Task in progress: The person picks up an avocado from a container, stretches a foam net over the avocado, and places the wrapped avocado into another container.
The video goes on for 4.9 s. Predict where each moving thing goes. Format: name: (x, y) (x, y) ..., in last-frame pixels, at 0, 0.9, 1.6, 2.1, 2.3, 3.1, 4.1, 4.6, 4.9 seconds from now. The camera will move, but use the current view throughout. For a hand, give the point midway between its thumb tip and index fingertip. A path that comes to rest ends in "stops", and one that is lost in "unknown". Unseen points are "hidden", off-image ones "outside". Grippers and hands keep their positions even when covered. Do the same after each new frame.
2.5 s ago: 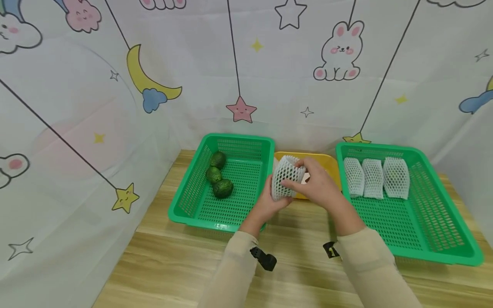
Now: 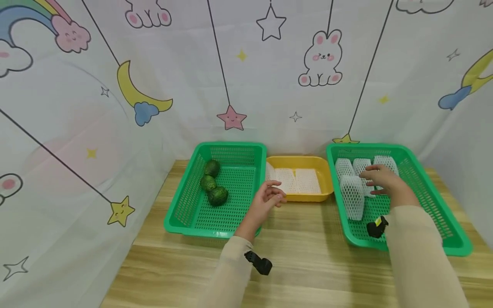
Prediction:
large dark green avocado: (218, 196) (218, 196) (221, 197) (250, 173) (274, 177) (305, 212) (303, 219) (299, 221) (299, 221)
left hand: (277, 188) (220, 182) (218, 194) (246, 173) (270, 176) (299, 210) (299, 216) (275, 185) (257, 195)
right hand: (356, 171) (328, 190) stops

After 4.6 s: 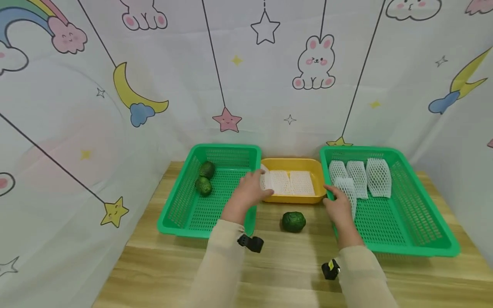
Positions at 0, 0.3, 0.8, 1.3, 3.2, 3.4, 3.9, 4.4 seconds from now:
large dark green avocado: (293, 222) (293, 222) (293, 222) (293, 222) (296, 206) (300, 162) (278, 165) (277, 170)
white foam net sleeve: (278, 182) (278, 182) (272, 177) (273, 166) (272, 189) (272, 189) (274, 192) (274, 193)
left hand: (269, 186) (252, 196) (251, 197) unknown
right hand: (321, 191) (321, 191) (263, 188) (275, 172) (287, 201) (295, 159) (274, 161) (269, 167)

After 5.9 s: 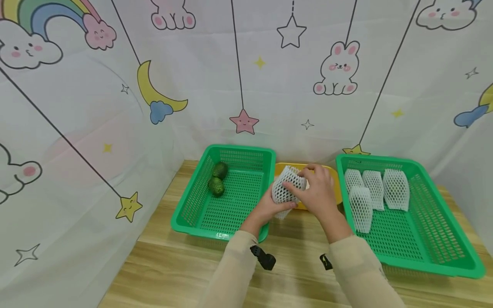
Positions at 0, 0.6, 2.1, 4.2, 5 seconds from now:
white foam net sleeve: (288, 187) (287, 189) (394, 199) (385, 211) (385, 211)
left hand: (288, 189) (287, 187) (285, 187) (234, 149) (221, 191)
right hand: (286, 181) (283, 179) (390, 192) (340, 201) (341, 202)

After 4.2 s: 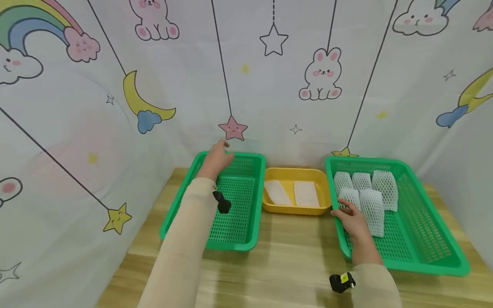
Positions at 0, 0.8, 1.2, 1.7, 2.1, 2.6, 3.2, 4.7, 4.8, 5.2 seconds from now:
bright green avocado: hidden (215, 198) (234, 183) (263, 192) (290, 202) (303, 218) (299, 228) (292, 230) stops
white foam net sleeve: (277, 192) (277, 192) (277, 192) (277, 192) (277, 192) (277, 192) (277, 192) (277, 192) (274, 188) (278, 174)
left hand: (224, 156) (213, 198) (232, 184) (259, 190) (284, 200) (293, 216) (290, 225) (256, 208) (256, 209) (259, 196)
right hand: (330, 203) (330, 204) (330, 204) (330, 204) (330, 204) (330, 203) (330, 203) (279, 188) (279, 191) (282, 181)

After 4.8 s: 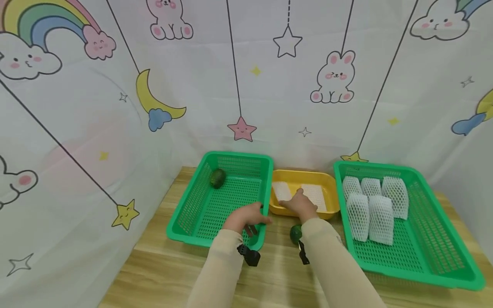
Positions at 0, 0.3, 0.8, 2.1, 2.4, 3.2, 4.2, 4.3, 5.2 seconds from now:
bright green avocado: (296, 234) (296, 234) (296, 234) (310, 178) (283, 179) (280, 187) (286, 192) (288, 192) (294, 194)
white foam net sleeve: (283, 192) (289, 178) (300, 198) (284, 205) stops
left hand: (263, 210) (266, 198) (271, 195) (285, 201) stops
right hand: (287, 193) (290, 184) unknown

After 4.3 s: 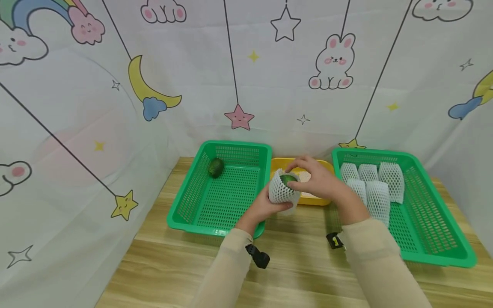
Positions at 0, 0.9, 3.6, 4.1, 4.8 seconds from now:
white foam net sleeve: (283, 191) (284, 192) hidden (407, 198) (407, 198)
left hand: (284, 190) (285, 190) (280, 183) (283, 185) (218, 157)

